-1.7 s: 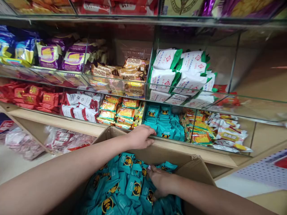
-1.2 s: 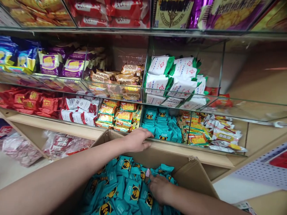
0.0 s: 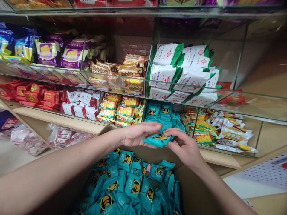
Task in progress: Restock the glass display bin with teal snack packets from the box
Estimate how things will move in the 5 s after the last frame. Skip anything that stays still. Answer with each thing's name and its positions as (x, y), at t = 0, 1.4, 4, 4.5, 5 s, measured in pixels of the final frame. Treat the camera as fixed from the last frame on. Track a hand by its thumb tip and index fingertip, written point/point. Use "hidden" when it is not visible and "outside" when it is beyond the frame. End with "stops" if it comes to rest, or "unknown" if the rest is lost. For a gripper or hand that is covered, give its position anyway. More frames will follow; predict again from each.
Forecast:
teal snack packet: (158, 139) (158, 146) hidden hidden hidden
left hand: (161, 127)/(166, 129) (164, 142)/(161, 132) (154, 144)/(155, 140) (155, 144)/(156, 140) (158, 139)/(159, 140)

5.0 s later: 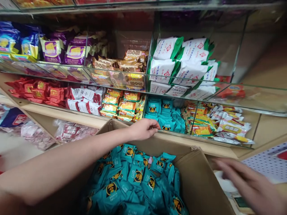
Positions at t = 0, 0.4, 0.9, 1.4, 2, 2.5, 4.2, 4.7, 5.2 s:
teal snack packet: hidden hidden hidden (156, 145) (164, 133) (162, 135) hidden hidden hidden
left hand: (158, 131)/(159, 132) (157, 136)/(159, 136) (158, 134)/(159, 135) (162, 121)/(162, 123) (165, 137)/(165, 117) (167, 130)/(160, 126) (154, 130)/(156, 127) stops
right hand: (202, 164)/(195, 161) (132, 167)/(136, 154) (137, 161)/(141, 154) (157, 150)/(159, 134) (172, 127)/(172, 127) (163, 139)/(166, 133) (167, 105)/(168, 101) (168, 107)/(169, 101) (155, 139)/(153, 138)

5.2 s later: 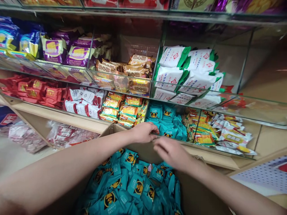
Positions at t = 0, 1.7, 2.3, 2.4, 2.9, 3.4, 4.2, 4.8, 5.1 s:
teal snack packet: (136, 186) (164, 131) hidden hidden hidden hidden hidden hidden hidden
teal snack packet: hidden (149, 181) (149, 181) (149, 181) (149, 181) (149, 181) (149, 178) (149, 175) (165, 140)
left hand: (157, 137)/(158, 135) (166, 136)/(162, 128) (160, 138)/(160, 136) (160, 138)/(160, 137) (160, 138)/(160, 137) (161, 139)/(160, 137) (160, 145)/(160, 142) (164, 139)/(162, 139) (170, 143)/(168, 137)
right hand: (158, 147)/(156, 146) (169, 133)/(171, 126) (169, 112)/(173, 108) (167, 111)/(171, 108) (168, 113)/(171, 107) (171, 112)/(171, 107) (155, 199)/(147, 172) (151, 186)/(149, 171) (171, 140)/(174, 138)

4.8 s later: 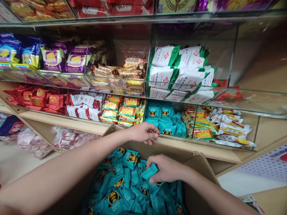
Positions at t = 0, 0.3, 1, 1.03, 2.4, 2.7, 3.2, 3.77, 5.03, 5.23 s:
teal snack packet: (150, 172) (163, 137) (167, 134) (167, 134) (168, 132) (164, 129) (153, 112) stops
left hand: (162, 136)/(160, 136) (166, 139)/(166, 134) (169, 142)/(166, 123) (169, 142)/(167, 123) (162, 124)/(158, 129) (159, 123)/(155, 127) (157, 133)/(157, 131) (156, 135)/(158, 133) (158, 141)/(159, 135) (160, 136)/(161, 135)
right hand: (151, 181)/(149, 168) (168, 136)/(171, 135) (177, 129)/(175, 135) (177, 129)/(176, 135) (180, 127)/(180, 133) (175, 129)/(176, 124) (158, 112)/(158, 107) (157, 114)/(158, 108) (147, 201)/(149, 194) (152, 177)/(153, 173)

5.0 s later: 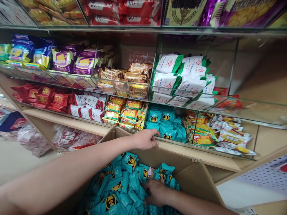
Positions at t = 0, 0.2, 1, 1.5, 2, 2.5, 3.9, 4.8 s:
teal snack packet: hidden (147, 174) (166, 137) (163, 144) (170, 116) stops
teal snack packet: hidden hidden hidden hidden hidden hidden (154, 194) (166, 141)
left hand: (159, 144)/(160, 139) (161, 140)/(162, 139) (168, 134)/(161, 129) (166, 134)/(161, 140) (158, 136)/(158, 131) (159, 136)/(158, 133) (159, 139)/(160, 137) (167, 136)/(168, 136)
right hand: (146, 207)/(147, 199) (152, 181)/(152, 178) (166, 144)/(169, 136) (165, 149)/(167, 140) (174, 118)/(176, 112) (170, 119)/(175, 111) (157, 196)/(158, 195) (175, 139)/(177, 139)

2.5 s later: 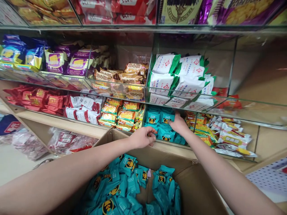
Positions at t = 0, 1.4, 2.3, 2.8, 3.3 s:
teal snack packet: hidden (153, 200) (164, 144) (164, 140) (165, 149)
left hand: (157, 139)/(157, 135) (157, 142)/(158, 139) (165, 140)/(166, 139) (164, 140)/(163, 127) (165, 143)/(164, 137)
right hand: (169, 120)/(174, 111) (156, 202)/(156, 200) (173, 142)/(176, 141) (177, 151)/(172, 150) (173, 142)/(175, 138)

